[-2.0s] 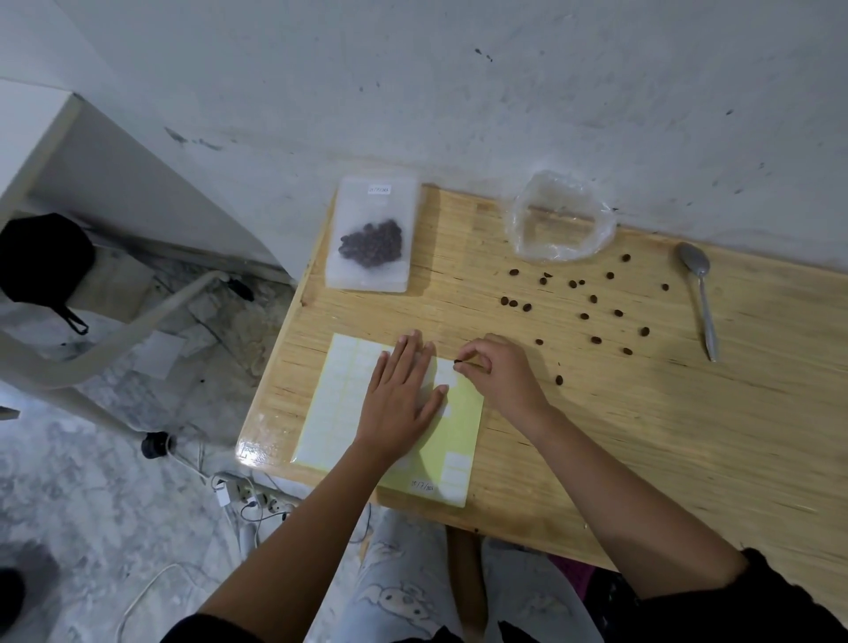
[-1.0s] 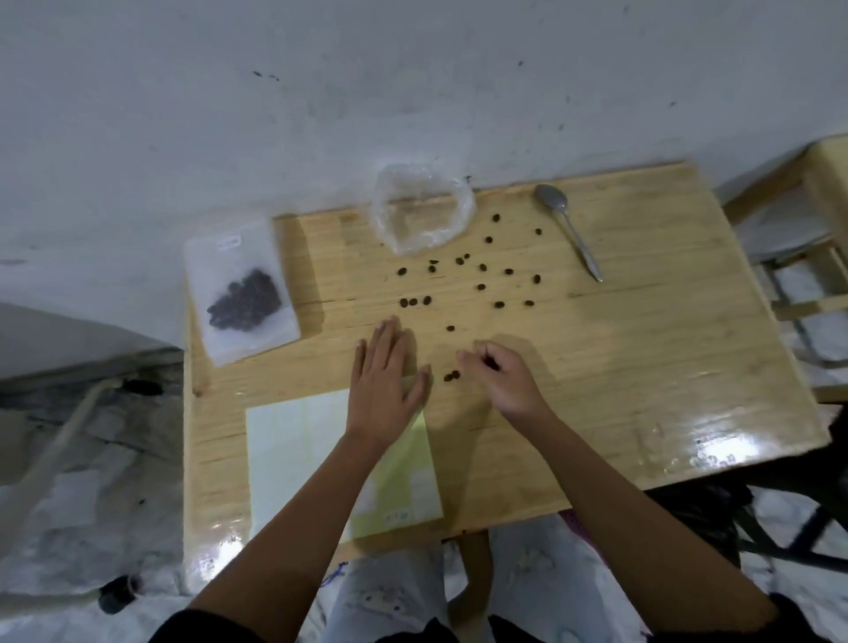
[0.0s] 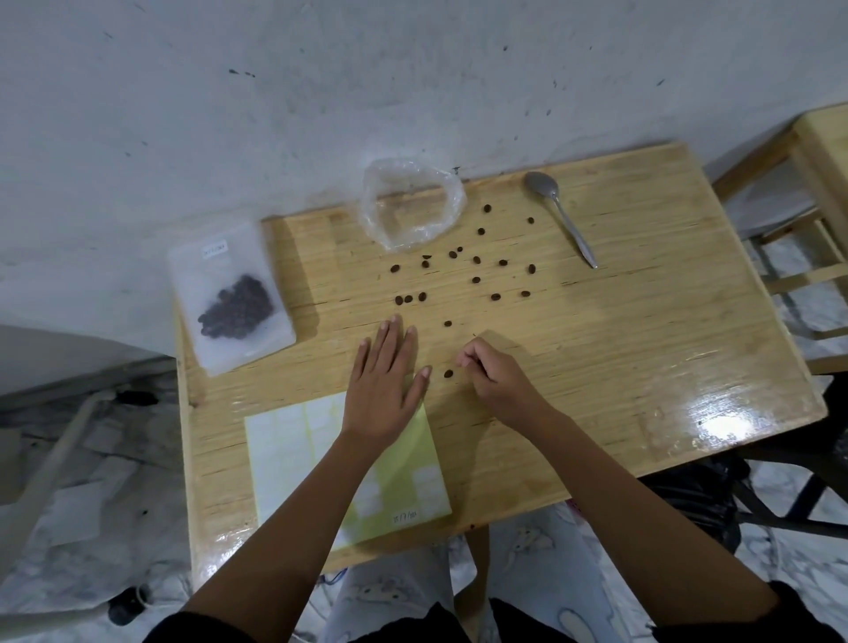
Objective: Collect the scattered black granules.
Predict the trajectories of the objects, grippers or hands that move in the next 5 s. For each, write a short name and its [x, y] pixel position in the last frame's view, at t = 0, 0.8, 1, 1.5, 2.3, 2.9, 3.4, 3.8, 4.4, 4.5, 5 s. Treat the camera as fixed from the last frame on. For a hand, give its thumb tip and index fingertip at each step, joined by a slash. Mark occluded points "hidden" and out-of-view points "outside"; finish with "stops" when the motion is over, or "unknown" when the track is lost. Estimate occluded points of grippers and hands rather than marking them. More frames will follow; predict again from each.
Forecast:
left hand: [424, 365]/[409, 325] [423, 366]/[409, 325] [424, 360]/[412, 325] [429, 351]/[409, 320] [433, 351]/[403, 319] [420, 339]/[382, 309] [419, 334]/[371, 303] [418, 333]/[371, 304] [416, 333]/[371, 303] [416, 332]/[371, 304] [403, 334]/[373, 306]
right hand: [463, 359]/[457, 369] [450, 367]/[454, 372] [468, 358]/[470, 370] [473, 354]/[496, 365] [478, 350]/[487, 352] [459, 328]/[459, 329] [445, 320]/[446, 322] [439, 319]/[443, 324] [417, 300]/[417, 289] [415, 302]/[414, 285] [421, 291]/[422, 297]

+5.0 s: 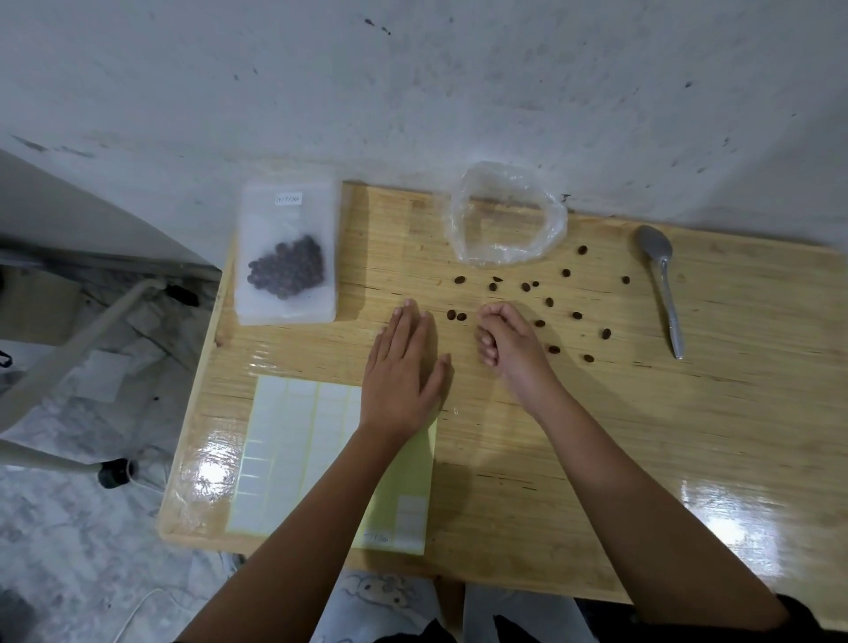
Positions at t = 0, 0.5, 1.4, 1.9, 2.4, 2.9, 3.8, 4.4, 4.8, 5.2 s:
black granule: [460, 280] [460, 280] [460, 280] [460, 280] [460, 280] [460, 280] [463, 284] [415, 425] stops
left hand: [443, 353]/[424, 310] [424, 353]/[410, 312] [432, 343]/[414, 293] [435, 341]/[415, 290] [448, 343]/[415, 284] [448, 342]/[417, 281] [447, 343]/[416, 281] [446, 339]/[417, 283] [431, 347]/[412, 294] [422, 352]/[411, 297]
right hand: [478, 316]/[478, 323] [443, 324]/[451, 334] [460, 329]/[461, 334] [451, 324]/[450, 318] [445, 316]/[449, 306] [469, 305]/[467, 305] [458, 280]/[457, 284] [485, 318]/[486, 326] [437, 369]/[444, 372] [405, 429]/[408, 408]

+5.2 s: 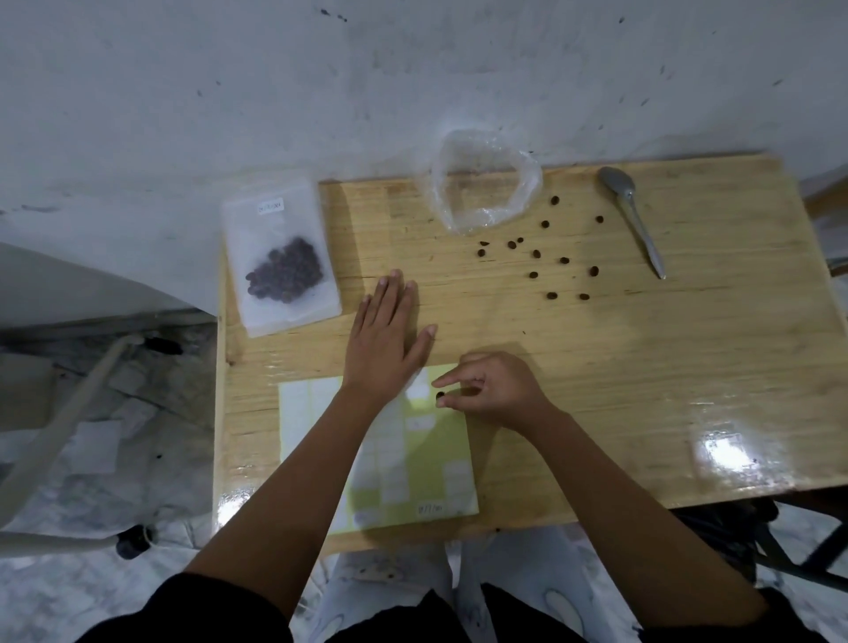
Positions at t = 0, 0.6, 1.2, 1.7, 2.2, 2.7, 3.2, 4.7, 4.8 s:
left hand: [432, 324]/[407, 278] [424, 318]/[408, 283] [438, 269]/[413, 236] [443, 269]/[414, 236] [441, 271]/[414, 235] [439, 307]/[420, 270] [431, 323]/[400, 280] [471, 301]/[448, 273] [480, 298]/[455, 268]
right hand: [432, 400]/[430, 380] [471, 341]/[472, 347] [492, 263]/[514, 287] [478, 249]/[477, 242] [505, 266]/[505, 271] [502, 278]/[520, 307] [441, 261]/[448, 244] [538, 311]/[547, 329] [559, 293]/[574, 322]

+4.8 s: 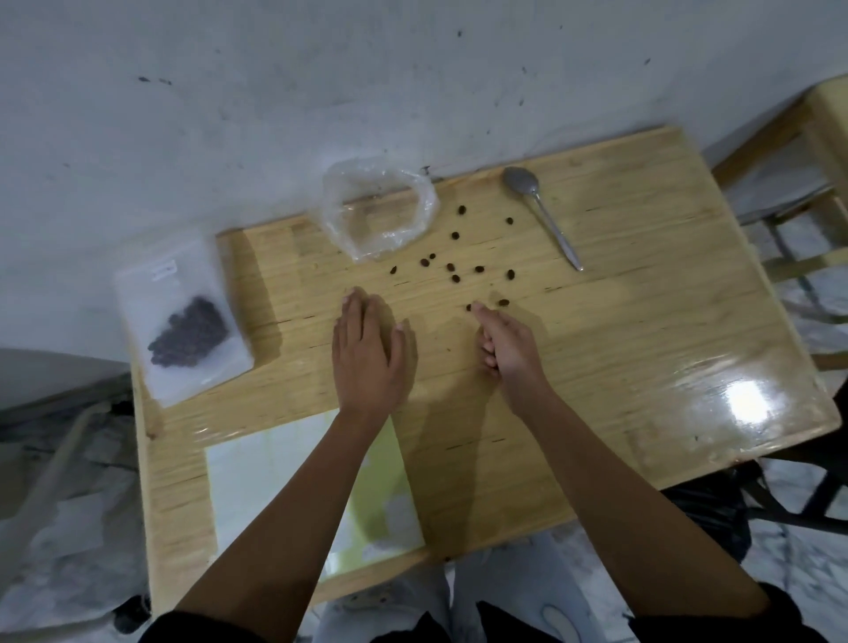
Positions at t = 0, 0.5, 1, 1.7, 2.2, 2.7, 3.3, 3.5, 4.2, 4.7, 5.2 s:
left hand: [396, 323]/[372, 296] [442, 324]/[408, 284] [444, 323]/[411, 282] [442, 318]/[412, 282] [443, 317]/[410, 281] [440, 316]/[411, 281] [424, 330]/[404, 294] [422, 329]/[404, 292] [423, 322]/[404, 293] [433, 307]/[381, 279] [433, 306]/[382, 279]
right hand: [472, 306]/[488, 334] [503, 302]/[502, 286] [523, 293]/[520, 301] [506, 273]/[529, 285] [508, 271]/[512, 271] [495, 293]/[499, 301] [469, 299]/[479, 314] [472, 307]/[472, 295] [476, 316]/[483, 315] [491, 244]/[484, 267] [483, 268]/[477, 258]

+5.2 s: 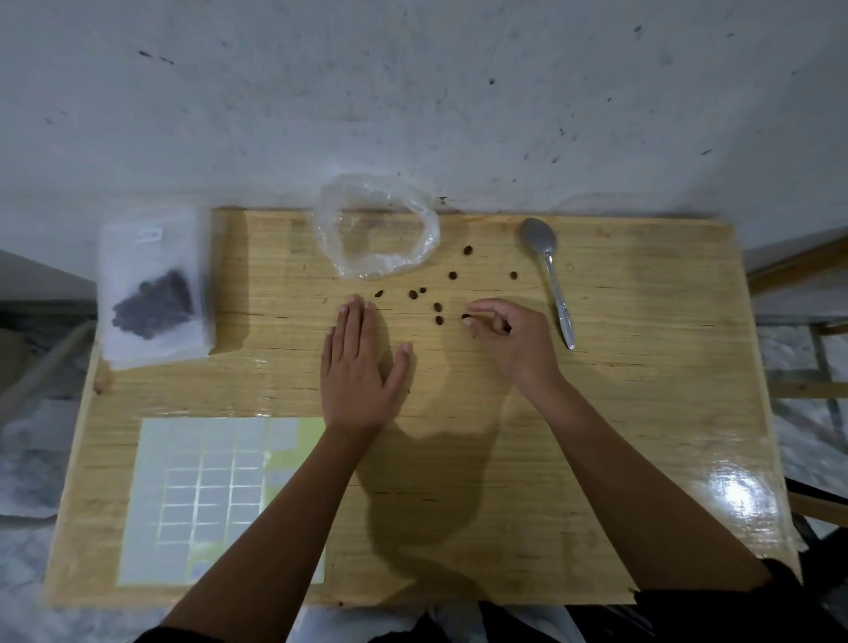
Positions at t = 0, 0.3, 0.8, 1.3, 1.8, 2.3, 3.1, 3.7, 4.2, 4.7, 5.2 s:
left hand: [404, 344]/[363, 300] [404, 345]/[363, 301] [402, 346]/[364, 301] [403, 346]/[363, 300] [402, 346]/[364, 300] [400, 346]/[363, 300] [402, 346]/[364, 300] [361, 348]/[351, 316] [357, 369]/[338, 324] [413, 353]/[370, 307] [415, 352]/[372, 307]
right hand: [467, 319]/[465, 306] [464, 316]/[466, 315] [443, 341]/[445, 352] [435, 317]/[441, 312] [442, 324]/[440, 332] [411, 343]/[429, 364] [438, 308]/[441, 305] [408, 351]/[405, 356] [417, 317]/[417, 367] [517, 279]/[515, 277] [516, 272]/[519, 271]

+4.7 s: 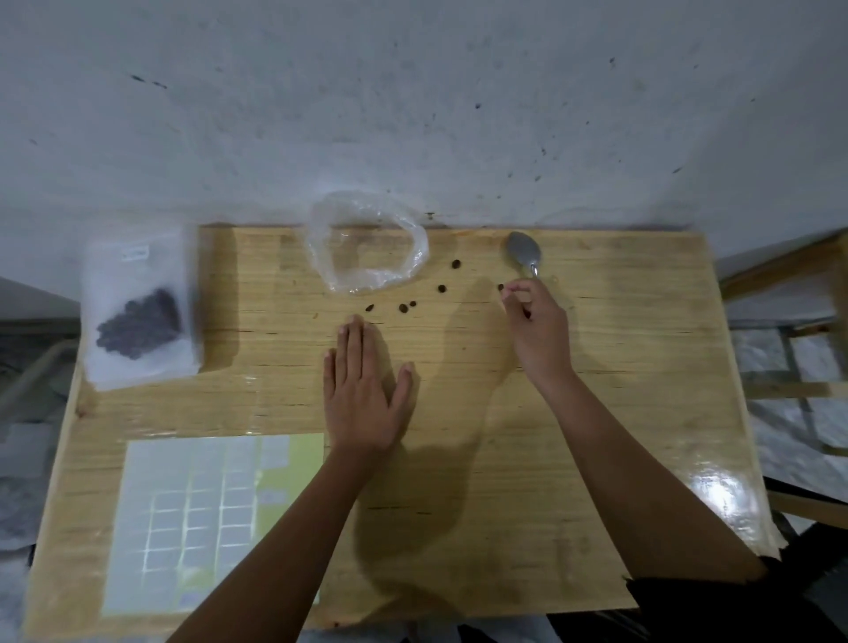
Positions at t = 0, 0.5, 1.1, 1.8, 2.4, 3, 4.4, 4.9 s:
left hand: [406, 366]/[362, 322] [408, 365]/[364, 321] [388, 368]/[360, 324] [380, 371]/[353, 327] [380, 368]/[354, 327] [348, 335]/[326, 305] [355, 326]/[322, 286] [349, 337]/[326, 296]
right hand: [505, 291]/[503, 289] [503, 285]/[507, 283] [416, 348]/[411, 354] [442, 286]/[444, 287] [413, 318]/[409, 322] [394, 322]/[395, 359] [437, 315]/[433, 319] [419, 299]/[411, 320]

